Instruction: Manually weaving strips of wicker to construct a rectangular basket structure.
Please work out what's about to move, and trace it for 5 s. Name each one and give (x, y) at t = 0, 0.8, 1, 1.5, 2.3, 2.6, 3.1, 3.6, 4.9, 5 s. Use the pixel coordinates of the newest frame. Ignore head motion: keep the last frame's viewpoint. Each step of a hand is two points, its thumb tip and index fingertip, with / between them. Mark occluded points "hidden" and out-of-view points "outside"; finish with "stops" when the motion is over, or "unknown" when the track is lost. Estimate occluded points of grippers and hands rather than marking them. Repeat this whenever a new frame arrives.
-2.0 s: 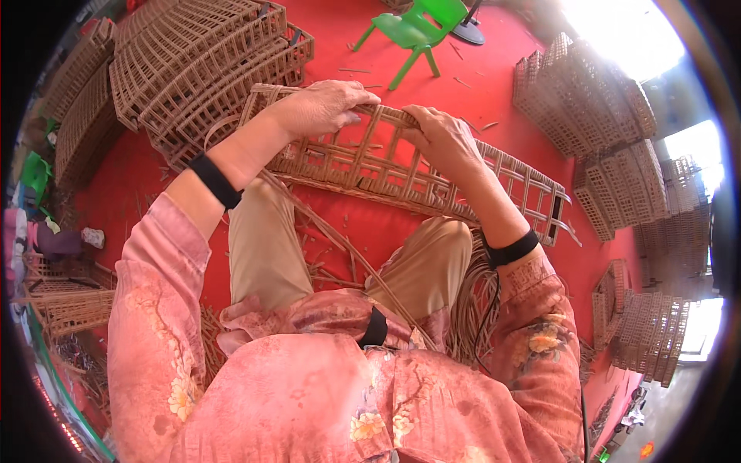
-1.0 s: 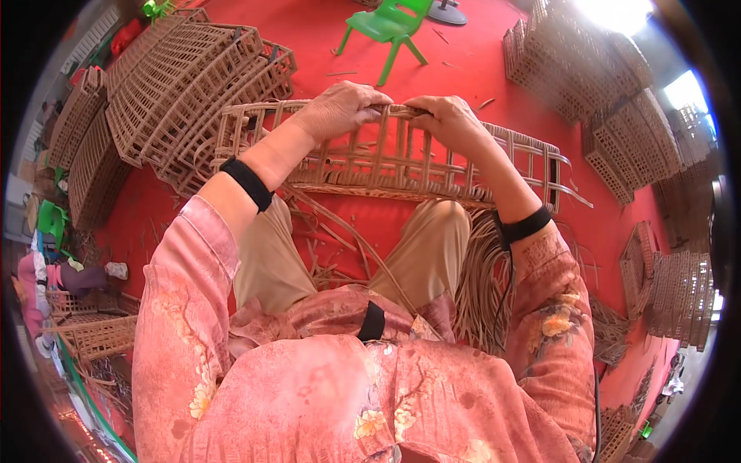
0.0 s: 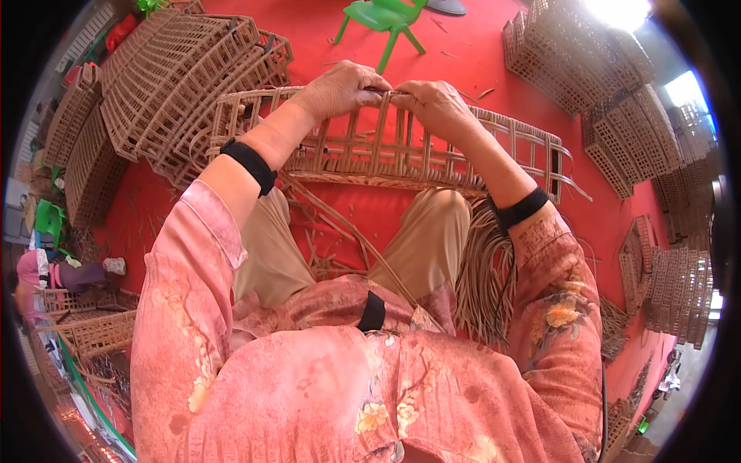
long rectangular wicker basket frame: (388, 141) (388, 143) (386, 143) (385, 141) (377, 138) (377, 138) (369, 140) (379, 136) (399, 140) (398, 144)
left hand: (382, 104)/(390, 91) (378, 101)/(384, 88) (380, 102)/(383, 88) (385, 100)/(385, 90) (299, 102)/(310, 85) (325, 104)/(337, 86) (332, 98)/(339, 85) (330, 92)/(337, 83) (404, 104)/(411, 96) (398, 105)/(407, 97)
right hand: (393, 99)/(399, 96) (392, 96)/(403, 97) (392, 95)/(405, 96) (395, 91)/(409, 98) (393, 99)/(402, 97) (394, 96)/(405, 96) (345, 97)/(353, 93) (395, 83)/(397, 77) (461, 128)/(463, 107) (469, 137)/(471, 113)

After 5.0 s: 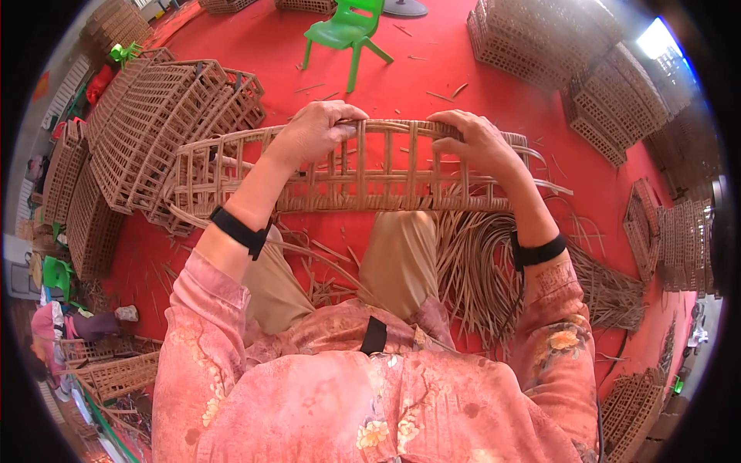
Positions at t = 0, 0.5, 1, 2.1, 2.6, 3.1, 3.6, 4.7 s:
long rectangular wicker basket frame: (362, 168) (359, 181) (369, 170) (368, 169) (349, 151) (328, 154) (358, 168) (346, 156)
left hand: (354, 128)/(363, 118) (390, 139)/(398, 116) (421, 138)/(423, 116) (442, 129)/(438, 118) (491, 137)/(482, 125) (478, 129)/(473, 118) (401, 127)/(402, 113) (182, 172)/(191, 180)
right hand: (432, 146)/(432, 119) (414, 135)/(420, 127) (458, 140)/(454, 118) (517, 142)/(513, 140) (524, 129)/(523, 132) (523, 128)/(519, 130) (415, 126)/(418, 115) (435, 117)/(437, 116)

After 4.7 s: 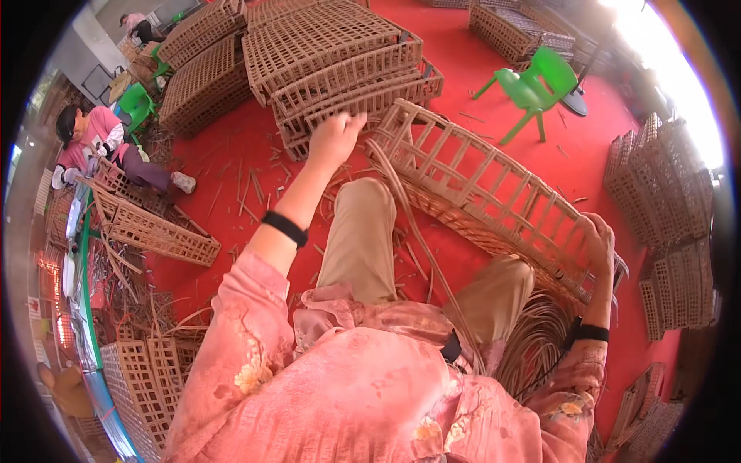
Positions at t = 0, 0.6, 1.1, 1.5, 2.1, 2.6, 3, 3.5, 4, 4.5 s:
long rectangular wicker basket frame: (492, 197) (514, 235) (513, 230) (491, 221) (491, 221) (491, 221) (491, 221) (491, 221) (514, 227) (511, 224)
long flat wicker strip: hidden (367, 182) (254, 150) (330, 185) (289, 185) (306, 214) (377, 236) (370, 199) (378, 199) (393, 197)
left hand: (385, 109)/(380, 121) (366, 186)/(378, 186) (163, 108)/(167, 103) (445, 197)/(448, 189) (247, 187)/(253, 175) (263, 207)/(245, 181) (365, 239)/(368, 236) (354, 203)/(349, 214) (360, 199)/(359, 205) (381, 197)/(377, 203)
right hand: (582, 217)/(580, 216) (602, 224)/(600, 225) (602, 208)/(600, 206) (477, 157)/(489, 120) (604, 195)/(581, 180) (449, 203)/(431, 207) (401, 230)/(392, 222) (435, 209)/(434, 201) (428, 209)/(434, 198) (428, 207)/(435, 200)

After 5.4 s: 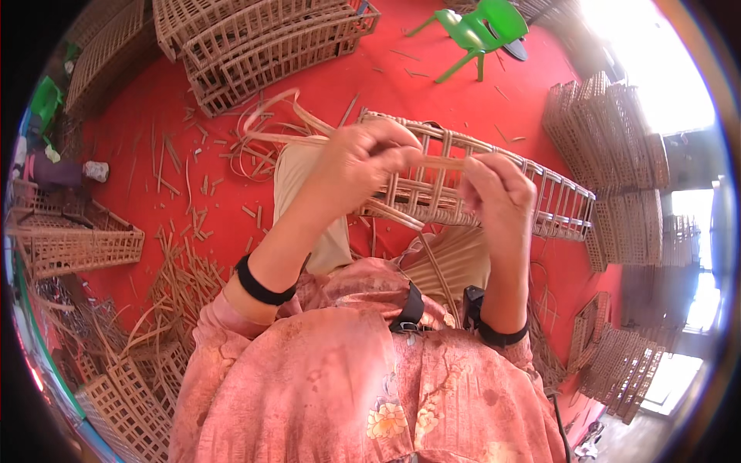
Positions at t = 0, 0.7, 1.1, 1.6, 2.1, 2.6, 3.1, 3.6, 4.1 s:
long rectangular wicker basket frame: (463, 183) (480, 183) (478, 185) (472, 186) (467, 182) (469, 186) stops
long flat wicker strip: (301, 127) (292, 138) (297, 140) (315, 141) (310, 143) (311, 136) (336, 128) (327, 134) (312, 133)
left hand: (409, 156)/(410, 150) (399, 158)/(391, 148) (393, 154)/(381, 148) (464, 173)/(466, 167) (442, 168)/(436, 155) (488, 177)/(483, 177) (487, 175)/(476, 171) (508, 180)/(502, 174) (505, 184)/(504, 176)
right hand: (470, 160)/(459, 165) (424, 168)/(421, 164) (424, 171)/(418, 171) (507, 179)/(499, 179) (473, 171)/(470, 155) (523, 185)/(523, 175) (511, 187)/(508, 189) (519, 191)/(527, 183) (513, 194)/(522, 181)

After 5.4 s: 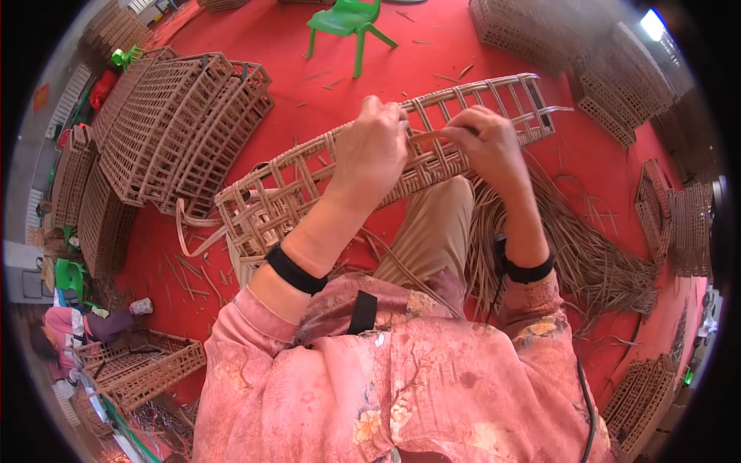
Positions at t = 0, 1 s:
long rectangular wicker basket frame: (405, 153) (355, 153)
long flat wicker strip: (199, 229) (184, 245)
left hand: (403, 127)/(399, 123) (430, 115)/(419, 106)
right hand: (447, 131)/(451, 130) (444, 104)/(446, 101)

